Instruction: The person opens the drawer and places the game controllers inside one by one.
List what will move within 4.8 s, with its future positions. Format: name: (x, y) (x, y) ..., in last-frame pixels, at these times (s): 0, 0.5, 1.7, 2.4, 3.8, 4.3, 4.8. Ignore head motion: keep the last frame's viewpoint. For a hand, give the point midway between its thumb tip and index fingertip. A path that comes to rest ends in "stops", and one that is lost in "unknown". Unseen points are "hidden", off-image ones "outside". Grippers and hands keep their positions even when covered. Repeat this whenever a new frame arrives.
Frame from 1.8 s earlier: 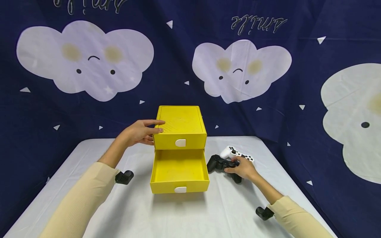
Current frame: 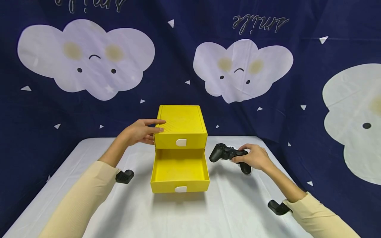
black game controller: (230, 154) (228, 152) (198, 155) (189, 157) (181, 163) stops
right hand: (236, 156) (234, 154) (204, 158) (194, 159) (187, 165) stops

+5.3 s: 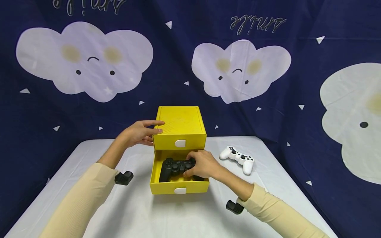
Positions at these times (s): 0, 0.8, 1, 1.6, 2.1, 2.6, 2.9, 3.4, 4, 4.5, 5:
yellow drawer with white handle: (179, 183) (179, 183) (179, 183) (179, 183) (179, 183) (179, 183) (179, 183) (180, 181) (180, 177) (180, 172) (179, 166)
right hand: (186, 168) (183, 169) (184, 168) (192, 165) (198, 169) (199, 170) (200, 170) (201, 167) (201, 162) (200, 159) (200, 157)

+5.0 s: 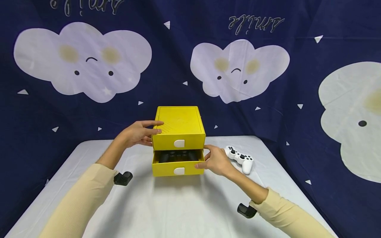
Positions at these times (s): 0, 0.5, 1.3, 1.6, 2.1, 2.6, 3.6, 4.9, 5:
yellow drawer with white handle: (179, 166) (179, 162) (179, 159) (179, 159) stops
right hand: (199, 157) (200, 154) (200, 152) (200, 151) (200, 150) (200, 149) (200, 163) (186, 169) (185, 170)

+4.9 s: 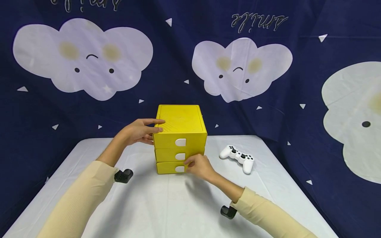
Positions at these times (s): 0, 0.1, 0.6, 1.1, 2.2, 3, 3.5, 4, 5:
yellow drawer with white handle: (179, 168) (179, 168) (178, 168) (178, 168) (177, 176) (178, 184) (178, 188) stops
right hand: (186, 168) (186, 169) (183, 169) (183, 169) (183, 180) (184, 193) (184, 199) (183, 201) (190, 174)

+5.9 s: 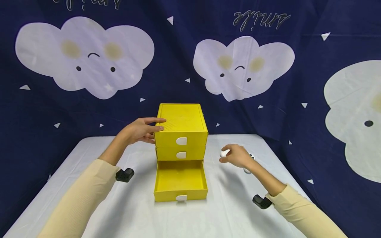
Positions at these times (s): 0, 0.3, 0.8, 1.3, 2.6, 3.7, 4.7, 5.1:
right hand: (221, 156) (229, 152) (240, 151) (248, 151) (245, 156) (244, 157) (244, 157) (244, 154)

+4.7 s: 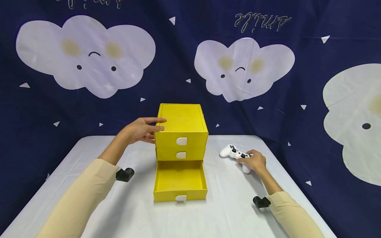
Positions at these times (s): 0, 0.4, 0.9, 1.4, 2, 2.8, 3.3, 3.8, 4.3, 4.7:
white game controller: (238, 155) (237, 153) (232, 152) (227, 158) (214, 164) (188, 169) (181, 174) stops
right hand: (244, 158) (243, 155) (237, 155) (232, 160) (219, 167) (193, 171) (187, 175) stops

